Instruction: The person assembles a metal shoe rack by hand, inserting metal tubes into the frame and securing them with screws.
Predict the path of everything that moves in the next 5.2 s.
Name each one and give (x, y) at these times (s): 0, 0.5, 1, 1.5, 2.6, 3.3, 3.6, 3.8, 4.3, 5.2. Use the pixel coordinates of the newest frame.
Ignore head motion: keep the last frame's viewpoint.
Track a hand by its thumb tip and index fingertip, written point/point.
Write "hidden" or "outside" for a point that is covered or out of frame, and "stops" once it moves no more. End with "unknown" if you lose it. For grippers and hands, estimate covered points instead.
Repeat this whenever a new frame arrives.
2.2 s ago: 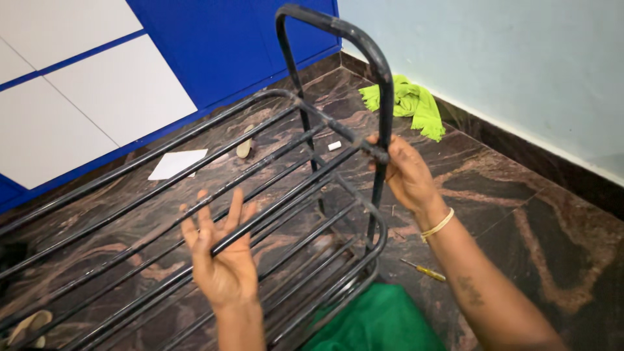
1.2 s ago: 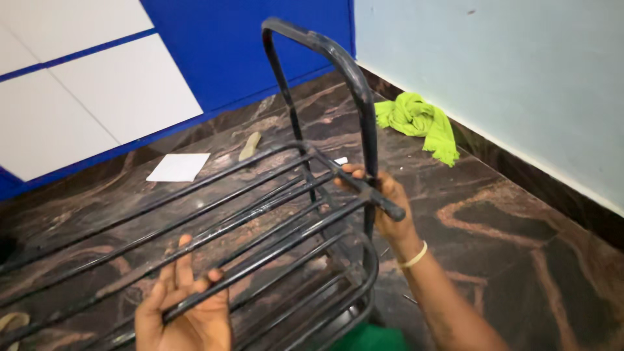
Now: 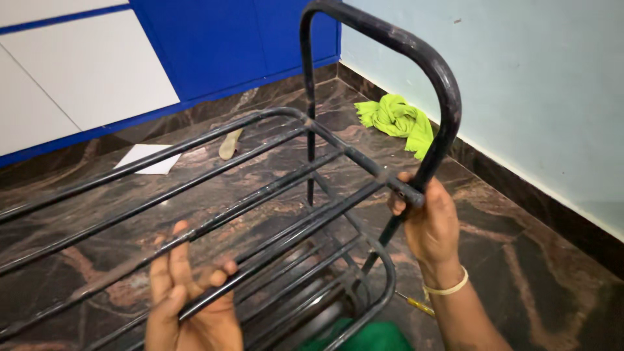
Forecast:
black metal shoe rack: (239, 229) (250, 225) (244, 230) (241, 230) (228, 239) (134, 329) (147, 315) (151, 312) (137, 345) outside
left hand: (174, 289)/(163, 234) (192, 288)/(169, 235) (196, 295)/(168, 238) (194, 299)/(172, 239) (186, 292)/(171, 236) (204, 279)/(176, 239) (220, 262)/(197, 226) (231, 241)/(204, 210) outside outside
right hand: (438, 192)/(403, 176) (442, 189)/(404, 177) (440, 201)/(381, 164) (446, 198)/(369, 164) (438, 190)/(377, 164) (385, 201)/(362, 191) (334, 225)/(314, 218) (314, 227)/(297, 222) (282, 217)/(268, 215) (266, 137)/(259, 138)

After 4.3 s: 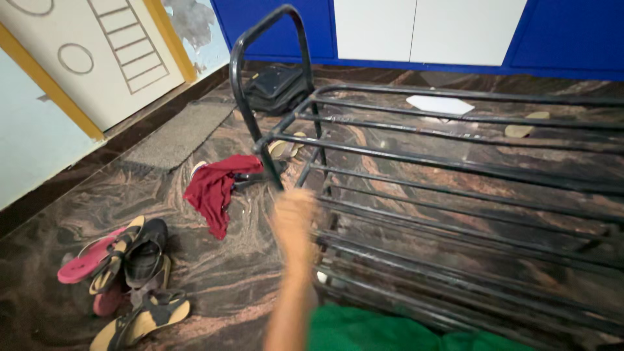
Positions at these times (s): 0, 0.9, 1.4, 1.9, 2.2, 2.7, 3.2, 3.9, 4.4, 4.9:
black metal shoe rack: (453, 185) (439, 182) (466, 178) (426, 194) (432, 210) (428, 210) (511, 183) (480, 183) (495, 174) (501, 171)
left hand: (320, 202)/(317, 197) (306, 157)/(295, 154) (501, 244)/(451, 201) (614, 280)/(544, 234) outside/(572, 213) (569, 279)/(546, 212) (519, 226)/(495, 208) (349, 176)/(357, 167) (355, 167)/(373, 169) (339, 127)/(362, 125)
right hand: outside/(612, 184) outside (597, 117)/(568, 126) (524, 113)/(508, 127) (571, 160)/(531, 165) (615, 257)/(575, 234) outside outside outside outside

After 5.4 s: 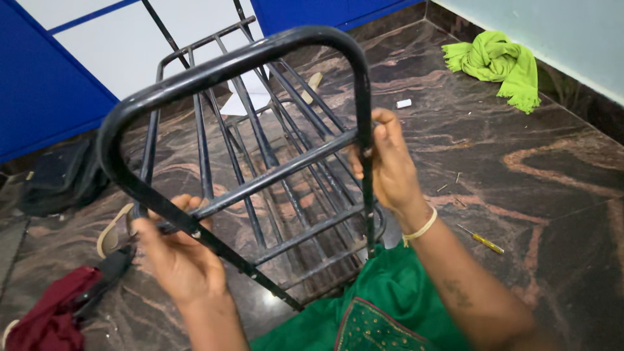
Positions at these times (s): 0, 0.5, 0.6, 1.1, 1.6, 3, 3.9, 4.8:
black metal shoe rack: (263, 161) (249, 145) (252, 135) (336, 100) (344, 101) (315, 117) (273, 141) (290, 124)
left hand: (131, 233)/(160, 211) (349, 174)/(330, 140) (359, 155)/(340, 117) (387, 126)/(345, 78) (354, 107)/(332, 111) (356, 91)/(340, 96) (377, 125)/(377, 96) (338, 142)/(336, 108)
right hand: (385, 131)/(368, 116) (376, 138)/(353, 125) (371, 143)/(353, 123) (371, 153)/(348, 133) (372, 148)/(343, 149) (363, 153)/(333, 157) (366, 169)/(357, 132) (373, 174)/(348, 168)

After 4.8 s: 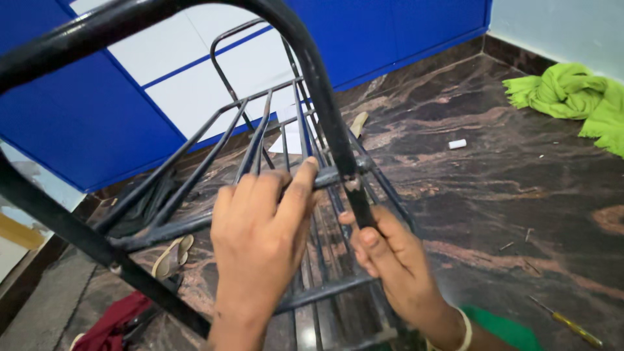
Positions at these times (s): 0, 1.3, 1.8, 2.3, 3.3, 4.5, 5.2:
black metal shoe rack: (268, 175) hidden hidden (343, 170) (314, 186) (284, 188) (272, 188)
small metal screw: (531, 266) (531, 266) (527, 267) (522, 269) (446, 276) (383, 196) (382, 196)
right hand: (368, 232)/(343, 221) (542, 301)/(545, 299) (515, 259)/(516, 255) (537, 280)/(538, 276) (463, 305)/(465, 292) (396, 220)/(402, 211) (383, 207)/(404, 204)

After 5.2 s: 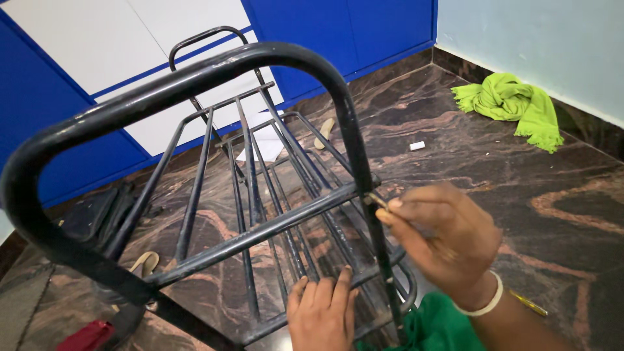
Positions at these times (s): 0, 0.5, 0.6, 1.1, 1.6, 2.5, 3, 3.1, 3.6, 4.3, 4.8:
black metal shoe rack: (258, 200) (259, 203) (260, 205) (262, 206) (264, 210) (266, 208) (265, 207) (268, 208) (260, 209) stops
right hand: (381, 211)/(402, 207) (369, 211)/(395, 207) (371, 207)/(396, 201) (366, 209)/(395, 204) (361, 209)/(401, 209) (367, 210)/(390, 205) (364, 202)/(400, 195) (364, 228)/(398, 194) (377, 214)/(395, 200) (369, 206)/(401, 203) (374, 231)/(390, 193)

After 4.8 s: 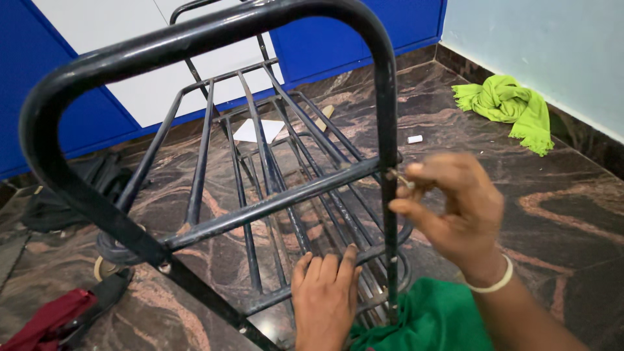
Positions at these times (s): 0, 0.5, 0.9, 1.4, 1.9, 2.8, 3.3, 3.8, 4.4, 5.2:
small metal screw: (402, 178) (395, 175) (394, 174) (399, 173) (388, 174) (395, 170) (389, 174) (381, 173) (383, 173) (393, 171)
left hand: (359, 269)/(351, 246) (358, 270)/(351, 246) (356, 273)/(348, 249) (351, 270)/(347, 247) (349, 270)/(344, 246) (352, 270)/(346, 245) (352, 271)/(348, 245) (352, 270)/(347, 247) (353, 268)/(346, 246) (356, 248)/(345, 215)
right hand: (392, 205)/(413, 168) (397, 187)/(418, 181) (399, 191)/(419, 177) (383, 200)/(438, 177) (397, 194)/(413, 177) (401, 193)/(432, 178) (393, 195)/(403, 181) (402, 198)/(389, 183) (393, 194)/(396, 185) (380, 183)/(408, 176)

